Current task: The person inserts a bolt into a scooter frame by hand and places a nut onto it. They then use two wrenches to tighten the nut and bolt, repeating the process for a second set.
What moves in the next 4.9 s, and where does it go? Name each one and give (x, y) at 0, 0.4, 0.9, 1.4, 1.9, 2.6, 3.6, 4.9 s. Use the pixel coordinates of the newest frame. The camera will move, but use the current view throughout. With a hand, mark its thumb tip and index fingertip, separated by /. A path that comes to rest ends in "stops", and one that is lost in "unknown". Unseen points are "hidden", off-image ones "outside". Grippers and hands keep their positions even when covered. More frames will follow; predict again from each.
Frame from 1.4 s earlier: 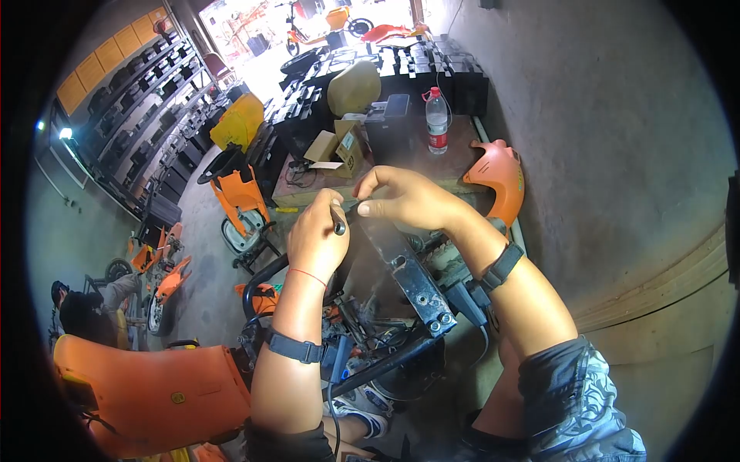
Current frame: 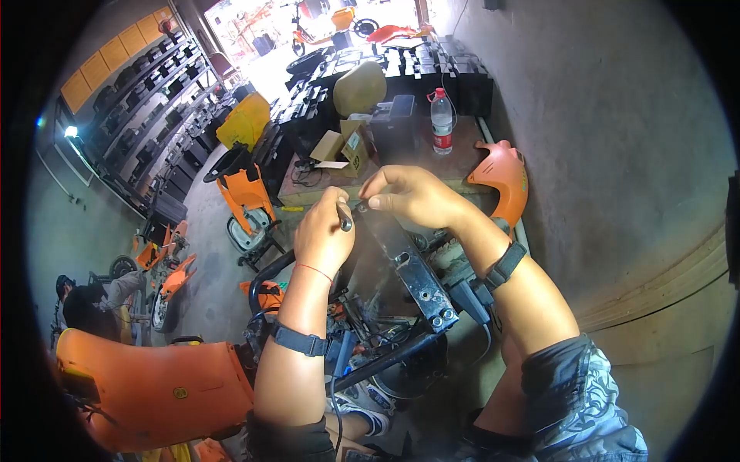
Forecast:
right hand: (369, 207)/(365, 196) (368, 205)/(364, 200) (368, 208)/(370, 198) (363, 211)/(372, 198) (374, 225)/(366, 200) (373, 209)/(374, 195) stops

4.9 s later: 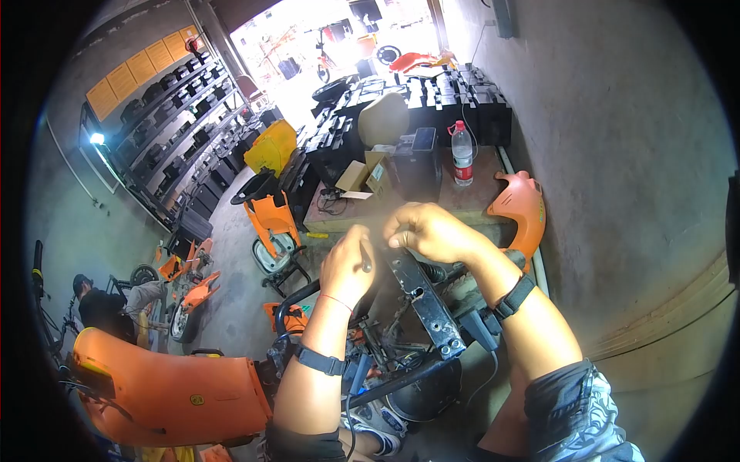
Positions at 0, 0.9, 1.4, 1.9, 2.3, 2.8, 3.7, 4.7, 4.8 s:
right hand: (393, 243)/(391, 237) (389, 244)/(384, 233) (387, 247)/(387, 240) (390, 240)/(383, 238) (386, 243)/(379, 237) (389, 245)/(385, 238) (396, 232)/(380, 217) (387, 243)/(385, 237) (389, 244)/(385, 239)

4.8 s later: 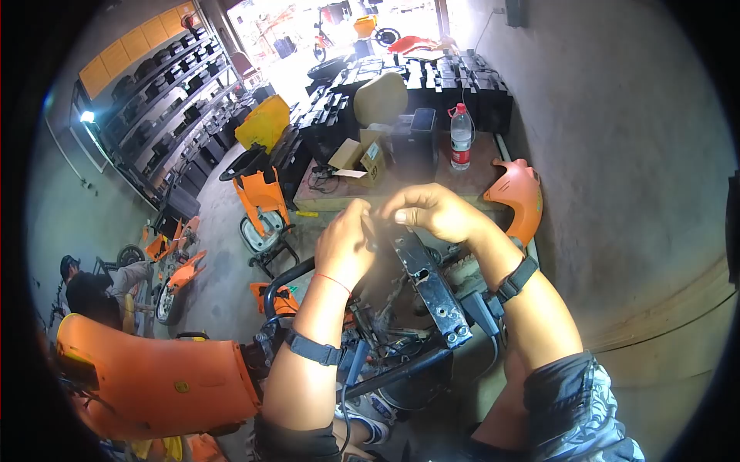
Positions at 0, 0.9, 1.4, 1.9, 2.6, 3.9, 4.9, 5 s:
metal socket wrench: (369, 232) (367, 232) (366, 232) (367, 232) (367, 232) (345, 182) (369, 200) (371, 211)
left hand: (366, 213)/(365, 211) (366, 212)/(365, 210) (367, 214)/(365, 211) (365, 213)/(365, 210) (365, 216)/(366, 212) (326, 195)/(332, 189) (348, 194)/(355, 193) (354, 195)/(355, 189)
right hand: (391, 221)/(386, 216) (393, 218)/(382, 212) (393, 220)/(383, 216) (393, 215)/(382, 212) (392, 219)/(382, 215) (391, 212)/(396, 205) (509, 314)/(491, 314) (518, 308)/(503, 301)

